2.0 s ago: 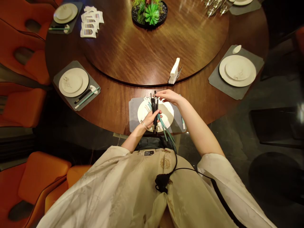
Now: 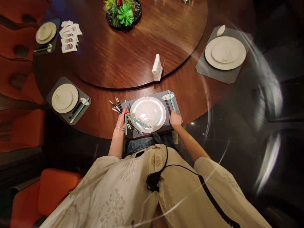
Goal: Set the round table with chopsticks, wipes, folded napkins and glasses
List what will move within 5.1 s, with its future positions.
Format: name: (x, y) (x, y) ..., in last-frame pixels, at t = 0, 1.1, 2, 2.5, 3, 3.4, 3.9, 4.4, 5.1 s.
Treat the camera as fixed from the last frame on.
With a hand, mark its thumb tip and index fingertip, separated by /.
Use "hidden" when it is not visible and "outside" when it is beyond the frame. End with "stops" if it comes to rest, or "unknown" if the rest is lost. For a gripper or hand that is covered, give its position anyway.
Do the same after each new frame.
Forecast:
bundle of black and teal chopsticks: (128, 118) (160, 114) (303, 67) (283, 23) (257, 53) (266, 43) (259, 32) (256, 32) (267, 19)
pair of teal chopsticks: hidden hidden hidden outside (243, 23) (233, 33) (230, 32) (232, 32) (239, 27)
left hand: (127, 107)/(127, 107) (166, 107)/(165, 106) outside (299, 18)/(294, 18) (252, 49)/(245, 51) (262, 39)/(254, 41) (257, 27)/(249, 28) (254, 27)/(247, 27) (266, 6)/(257, 15)
right hand: (170, 115)/(172, 114) (188, 109)/(185, 110) (303, 56)/outside outside (248, 25)/(244, 31) (241, 37)/(235, 38) (238, 38)/(236, 37) (242, 36)/(237, 36) (260, 14)/(257, 20)

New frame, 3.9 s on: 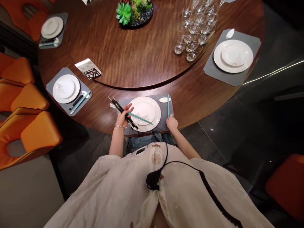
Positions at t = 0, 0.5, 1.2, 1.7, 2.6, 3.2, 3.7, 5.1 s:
bundle of black and teal chopsticks: (126, 115) (125, 113) (141, 115) (137, 111) (107, 120) (104, 120) (105, 119) hidden
pair of black chopsticks: hidden hidden hidden (146, 101) (164, 108) (163, 110) (162, 110) (165, 113)
left hand: (129, 111)/(128, 107) (129, 110)/(128, 105) (148, 107)/(147, 108) (137, 102)/(143, 101) (105, 112)/(110, 110) (103, 113)/(108, 111) (105, 112)/(110, 110) (234, 70)/(229, 77)
right hand: (167, 119)/(170, 117) (169, 120)/(171, 117) (134, 106)/(139, 109) (147, 90)/(148, 97) (165, 112)/(166, 108) (165, 114)/(165, 110) (164, 114)/(164, 110) outside

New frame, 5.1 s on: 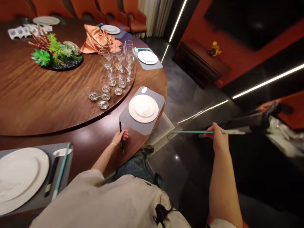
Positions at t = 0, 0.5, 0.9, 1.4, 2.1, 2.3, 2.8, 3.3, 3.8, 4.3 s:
pair of teal chopsticks: (209, 132) (158, 88) (154, 89) (154, 90) (162, 80) stops
pair of black chopsticks: (122, 136) (131, 126) (146, 132) (148, 122) (150, 103) (154, 98) (153, 97) (156, 96) (152, 96) (151, 97)
left hand: (127, 127)/(128, 131) (131, 120)/(132, 123) (143, 127)/(142, 129) (144, 117)/(144, 119) (149, 97)/(149, 99) (156, 93)/(155, 95) (148, 100)/(149, 99) (156, 90)/(156, 92) (147, 115)/(147, 116) (146, 112)/(146, 114)
right hand: (210, 122)/(207, 129) (159, 96)/(159, 97) (158, 97)/(156, 98) (158, 99)/(157, 98) (154, 94)/(151, 97) (153, 94)/(150, 98) (161, 87)/(158, 89) (164, 98)/(158, 101) (158, 98)/(154, 97) (157, 100)/(155, 99)

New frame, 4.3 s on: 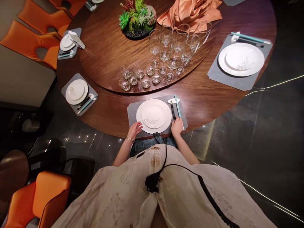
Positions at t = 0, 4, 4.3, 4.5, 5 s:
left hand: (139, 122)/(140, 123) outside outside outside outside

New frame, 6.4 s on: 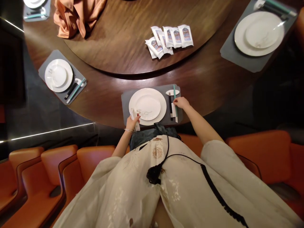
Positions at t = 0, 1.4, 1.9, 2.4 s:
stack of white wet wipe packets: (169, 40) (162, 43) (160, 38) (159, 73)
bunch of slim white toothpick packets: (135, 118) hidden (149, 53) (148, 80)
right hand: (175, 104)/(173, 104) (171, 38)/(176, 37) (158, 38)/(159, 37) (164, 76)/(159, 80)

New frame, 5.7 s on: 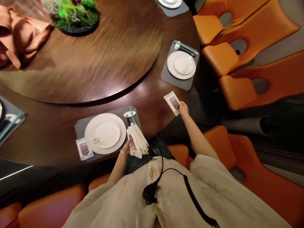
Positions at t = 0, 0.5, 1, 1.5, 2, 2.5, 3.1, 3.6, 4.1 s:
stack of white wet wipe packets: (137, 141) (169, 108) (200, 77) (222, 52) (206, 44) (221, 43) (220, 42) (213, 54) (217, 53)
white wet wipe packet: (173, 103) (180, 83) (185, 79) (189, 76) stops
bunch of slim white toothpick packets: hidden hidden (196, 82) (212, 61) (206, 52) (219, 57) (221, 54) (216, 61) (220, 60)
slim white toothpick packet: hidden hidden hidden hidden hidden (216, 42) (203, 31) (195, 41) (190, 49)
right hand: (180, 103)/(176, 104) (182, 89)/(181, 83) (203, 79)/(195, 74) (225, 51)/(217, 56) unknown

